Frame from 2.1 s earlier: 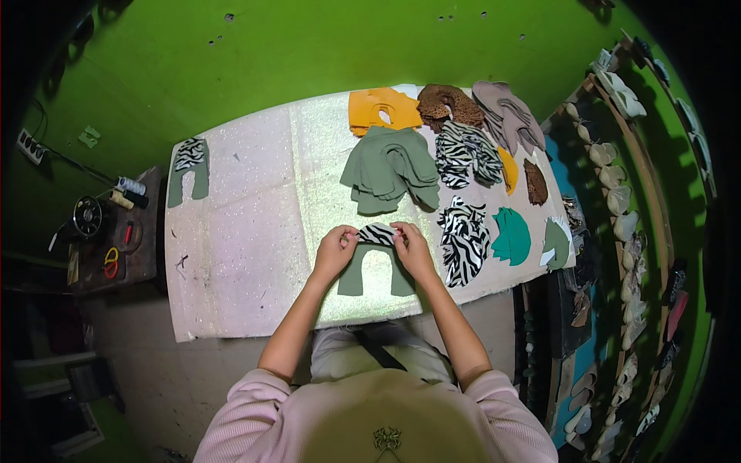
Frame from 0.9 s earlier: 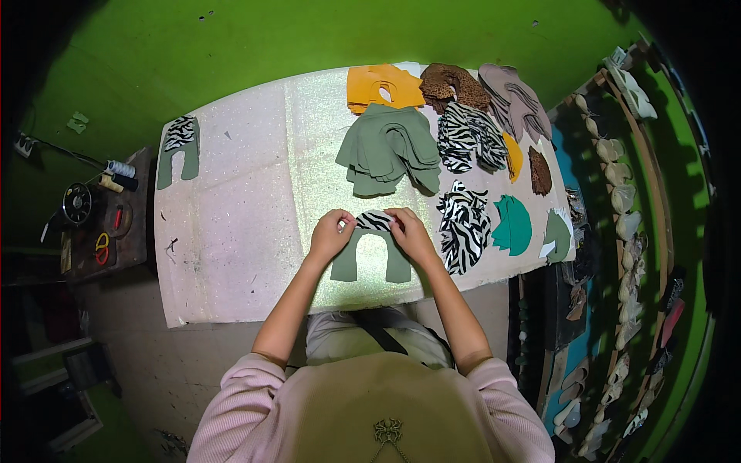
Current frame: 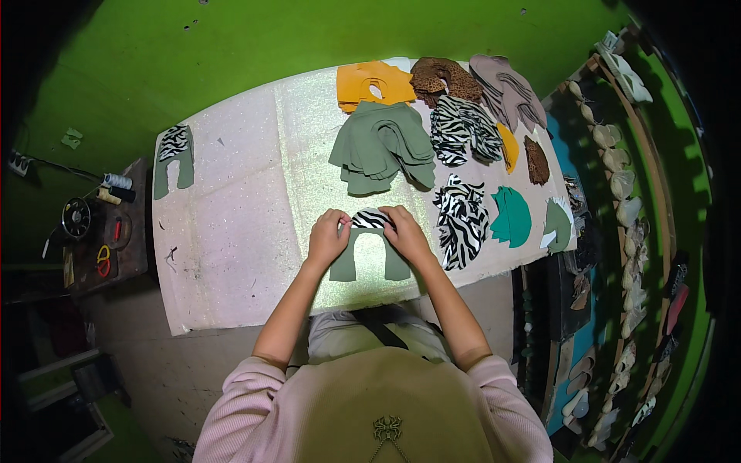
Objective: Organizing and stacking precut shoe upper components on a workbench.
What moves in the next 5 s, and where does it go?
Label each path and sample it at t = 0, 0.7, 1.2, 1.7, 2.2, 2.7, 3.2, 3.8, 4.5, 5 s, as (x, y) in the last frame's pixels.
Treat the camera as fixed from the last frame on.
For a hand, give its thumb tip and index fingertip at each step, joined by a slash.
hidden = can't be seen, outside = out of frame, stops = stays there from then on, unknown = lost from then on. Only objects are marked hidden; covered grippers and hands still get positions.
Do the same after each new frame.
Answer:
left hand: (349, 223)/(345, 219) (349, 225)/(345, 216) (351, 230)/(360, 225) (357, 235)/(359, 224) (371, 251)/(376, 229) (374, 252)/(379, 230) (376, 251)/(380, 229) (370, 249)/(372, 220) (345, 252)/(357, 223) (337, 291)/(354, 260)
right hand: (385, 226)/(382, 210) (384, 227)/(382, 210) (383, 232)/(379, 218) (378, 243)/(380, 227) (383, 248)/(382, 227) (390, 284)/(389, 264) (385, 294)/(386, 288) (366, 252)/(373, 222) (363, 252)/(370, 222) unknown

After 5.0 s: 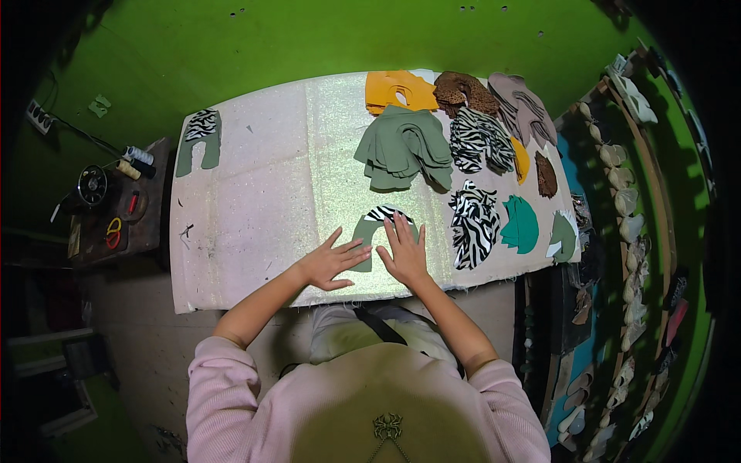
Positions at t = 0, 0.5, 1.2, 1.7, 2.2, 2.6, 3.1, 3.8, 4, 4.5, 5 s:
small zebra-print fabric piece: (387, 214) (387, 214) (389, 214) (386, 215) (323, 210) (241, 215) (205, 197) (204, 145) stops
green U-shaped shoe upper: (379, 227) (379, 227) (387, 227) (385, 228) (324, 225) (244, 228) (207, 210) (205, 157) (206, 151) stops
left hand: (350, 283)/(370, 253) (355, 263)/(366, 238) (368, 223)/(360, 213) (364, 222)/(359, 217) (306, 221)/(303, 217) (234, 226)/(233, 223) (201, 207)/(201, 205) (202, 156)/(199, 157) (202, 151)/(200, 152) (200, 148)/(197, 149) (202, 155)/(198, 152)

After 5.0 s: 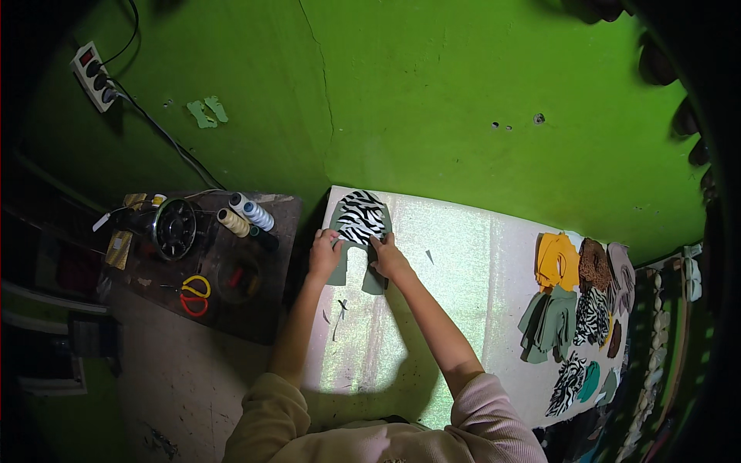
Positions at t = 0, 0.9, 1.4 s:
left hand: (342, 242)/(336, 235) (371, 297)/(364, 275) (433, 343)/(437, 323)
right hand: (373, 268)/(372, 237) (391, 297)/(391, 279) (441, 345)/(443, 330)

